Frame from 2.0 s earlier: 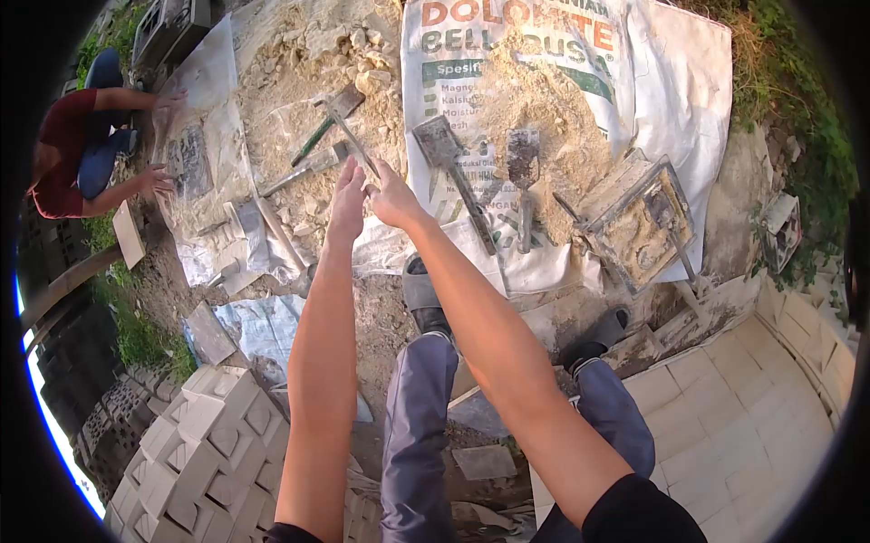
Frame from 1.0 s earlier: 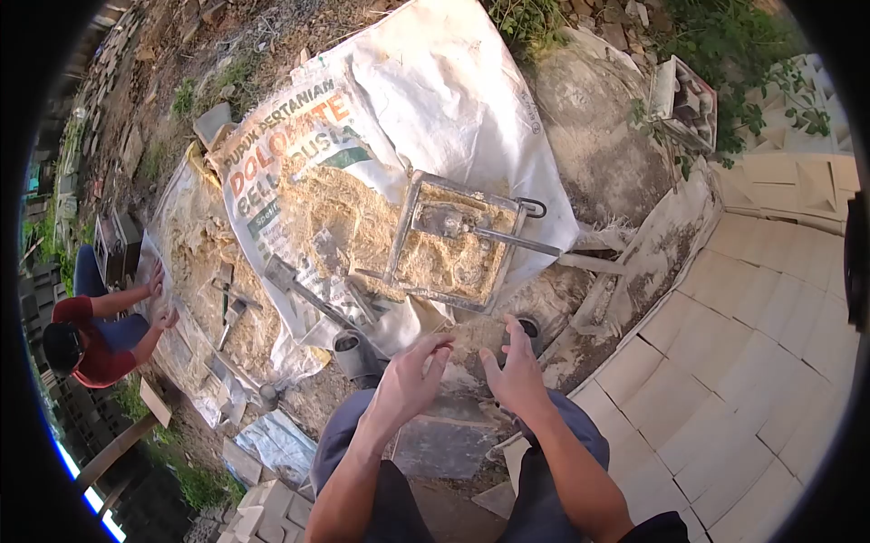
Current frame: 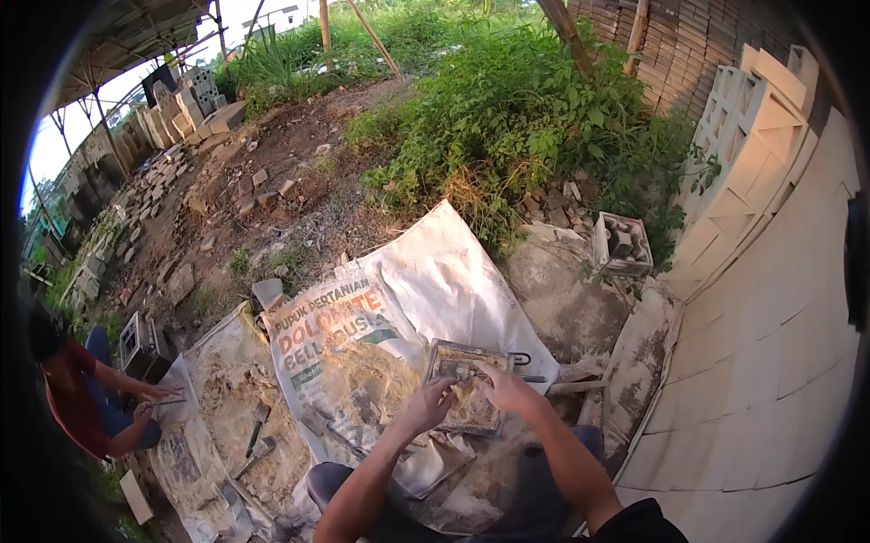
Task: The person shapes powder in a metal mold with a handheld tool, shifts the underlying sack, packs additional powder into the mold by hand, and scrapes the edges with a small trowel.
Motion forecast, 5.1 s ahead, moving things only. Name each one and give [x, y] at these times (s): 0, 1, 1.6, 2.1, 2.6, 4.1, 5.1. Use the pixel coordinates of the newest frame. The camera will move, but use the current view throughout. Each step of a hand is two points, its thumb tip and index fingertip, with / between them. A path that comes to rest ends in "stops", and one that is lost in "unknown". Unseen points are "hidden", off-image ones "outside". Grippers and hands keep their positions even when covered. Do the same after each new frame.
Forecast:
metal tamper with block head: [487, 375] [487, 375] [487, 375] [487, 375] [486, 374] [482, 404] [478, 394]
left hand: [452, 394]/[452, 381] [387, 408]/[384, 395] [405, 377]/[402, 364] [436, 403]/[434, 369] [415, 418]/[422, 380] [479, 413]/[478, 406] [446, 436]/[440, 415]
right hand: [481, 385]/[481, 363] [552, 399]/[547, 396] [523, 360]/[519, 354] [494, 387]/[487, 370] [500, 379]/[495, 366] [493, 410]/[495, 406] [481, 362]/[483, 383]

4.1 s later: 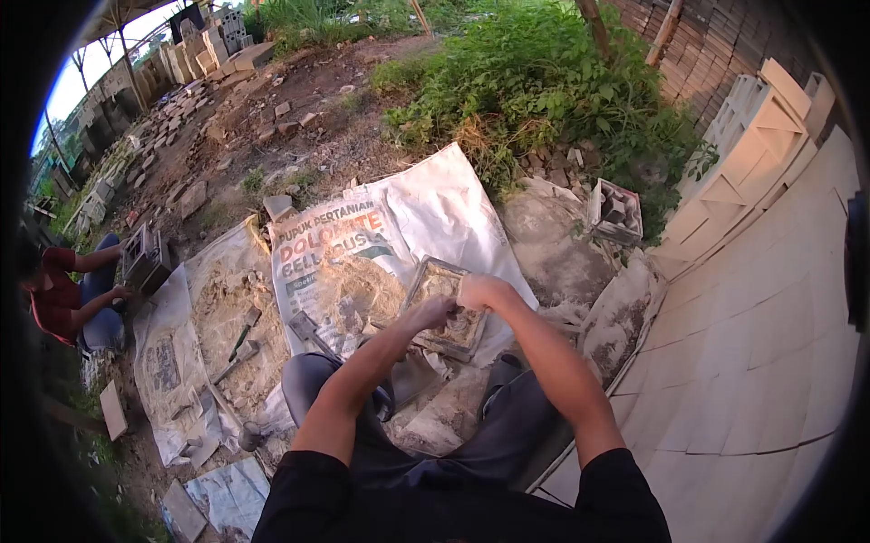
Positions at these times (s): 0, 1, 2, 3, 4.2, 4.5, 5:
metal tamper with block head: [459, 299] [458, 290] [471, 292] [435, 287] [477, 300] [475, 308] [485, 305]
left hand: [456, 316]/[456, 311] [423, 346]/[420, 325] [437, 349]/[436, 334] [397, 321]/[392, 322] [408, 323]/[396, 307] [431, 330]/[408, 306] [435, 331]/[411, 307]
right hand: [469, 305]/[472, 304] [464, 260]/[463, 279] [479, 264]/[476, 288] [423, 272]/[423, 291] [469, 285]/[468, 302] [463, 297]/[463, 313] [473, 293]/[472, 311]

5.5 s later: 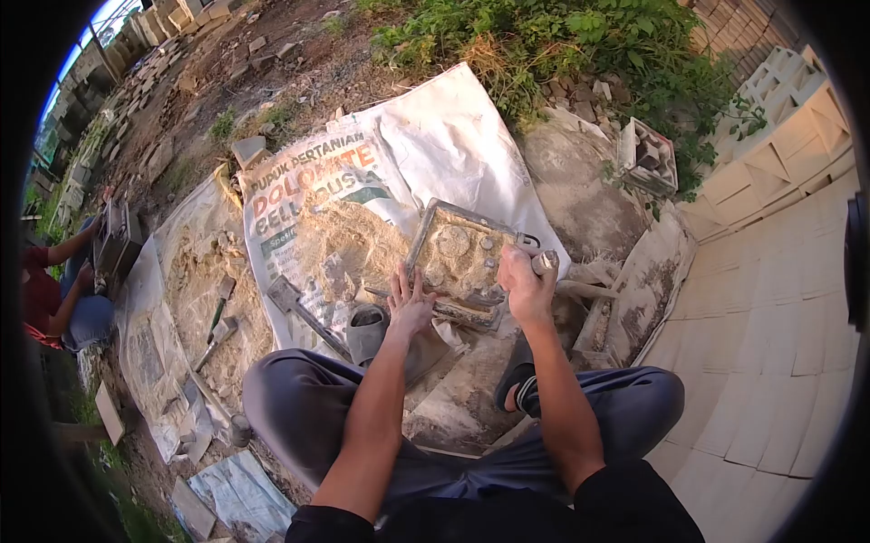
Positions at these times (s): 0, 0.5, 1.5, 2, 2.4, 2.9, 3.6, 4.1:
metal tamper with block head: [527, 269] [475, 273] [446, 266] [474, 286] [501, 291] [535, 278] [526, 274] [538, 266]
left hand: [433, 294]/[413, 269] [399, 285]/[397, 285] stops
right hand: [507, 249]/[509, 279] [454, 260]/[459, 282] [438, 238]/[445, 271] [470, 261]/[477, 288] [504, 265]/[508, 292] [528, 252]/[532, 278] [512, 254]/[510, 278] [525, 248]/[522, 272]

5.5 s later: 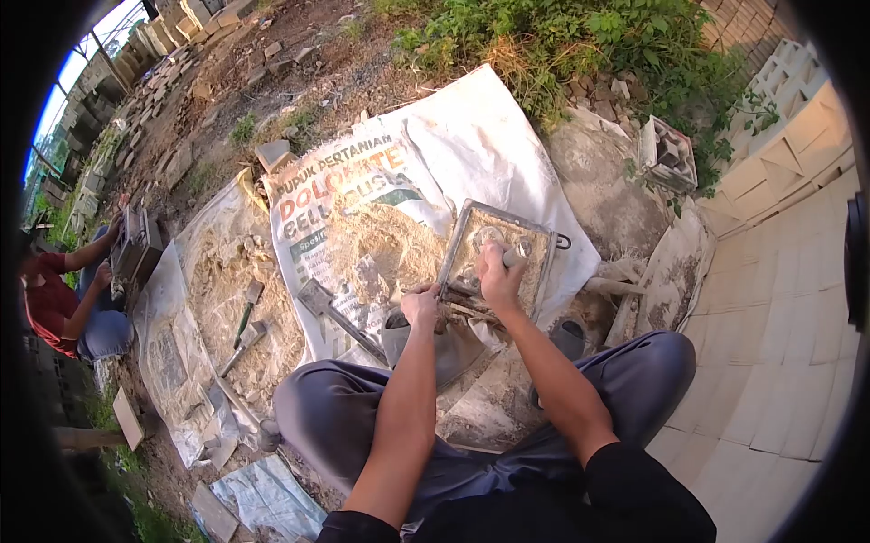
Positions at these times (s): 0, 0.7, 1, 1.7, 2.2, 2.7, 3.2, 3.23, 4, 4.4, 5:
metal tamper with block head: [500, 261] [539, 253] [536, 258] [542, 248] [562, 237] [565, 241] [519, 230] [522, 229] [510, 254] [528, 249] [541, 245]
left hand: [437, 285]/[432, 285] [436, 285]/[431, 287] [441, 282]/[436, 277] [443, 282]/[435, 279] [477, 285]/[474, 262] [477, 289]/[475, 265] [464, 300]/[454, 280] [465, 301]/[454, 281] [462, 304]/[452, 284] [465, 303]/[455, 288] [475, 307]/[457, 281]
right hand: [490, 242]/[492, 267] [543, 227]/[530, 252] [543, 218]/[539, 250] [535, 226]/[532, 247] [582, 206]/[568, 222] [581, 207]/[569, 226] [503, 208]/[506, 235] [512, 208]/[512, 236] [563, 197]/[538, 234] [548, 195]/[541, 232] [548, 209]/[548, 235]

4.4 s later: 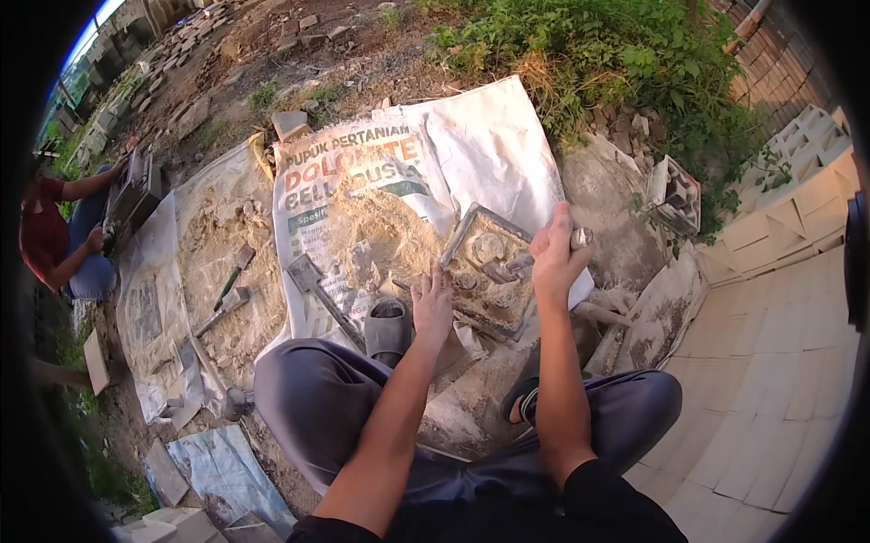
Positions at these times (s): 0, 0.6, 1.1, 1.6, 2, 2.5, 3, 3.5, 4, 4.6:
metal tamper with block head: [533, 258] [543, 258] [595, 272] [573, 274] [562, 268] [571, 263] [555, 264] [553, 265] [548, 272] [550, 307]
right hand: [562, 209]/[549, 243] [556, 224]/[552, 249] [604, 241]/[599, 266] [568, 249]/[561, 269] [561, 243]/[550, 259] [566, 238]/[561, 262] [551, 240]/[546, 262] [547, 240]/[539, 260] [548, 240]/[544, 268] [550, 282]/[544, 305]

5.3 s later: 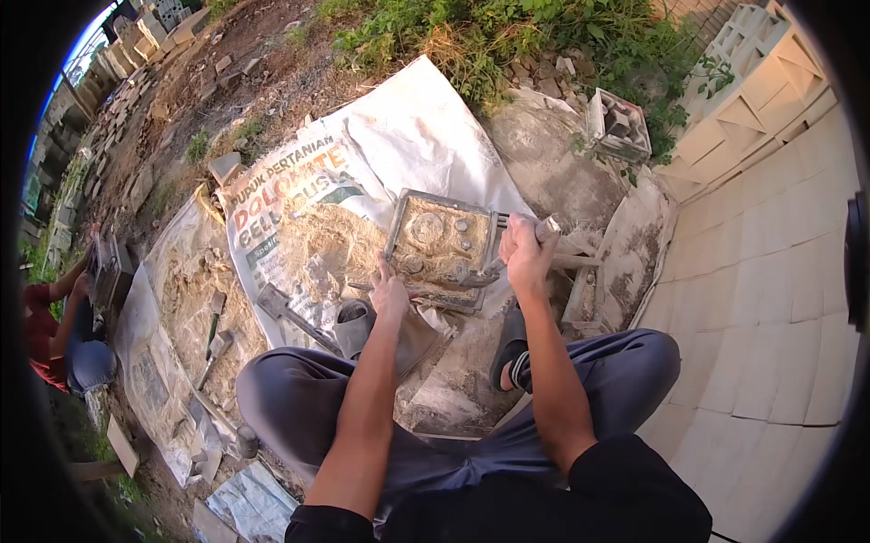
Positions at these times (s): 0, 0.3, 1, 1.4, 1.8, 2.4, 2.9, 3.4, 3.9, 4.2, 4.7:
metal tamper with block head: [514, 254] [504, 253] [459, 251] [503, 215] [479, 208] [465, 214] [481, 179] [490, 199] [474, 190] [475, 199] [479, 208]
right hand: [517, 216]/[521, 245] [496, 222]/[495, 248] [443, 233]/[441, 251] [522, 171]/[515, 193] [467, 190]/[463, 208] [454, 189]/[454, 213] [496, 132]/[498, 157] [526, 139]/[525, 177] [489, 137]/[485, 172] [476, 157]/[467, 184] [500, 160]/[483, 188]

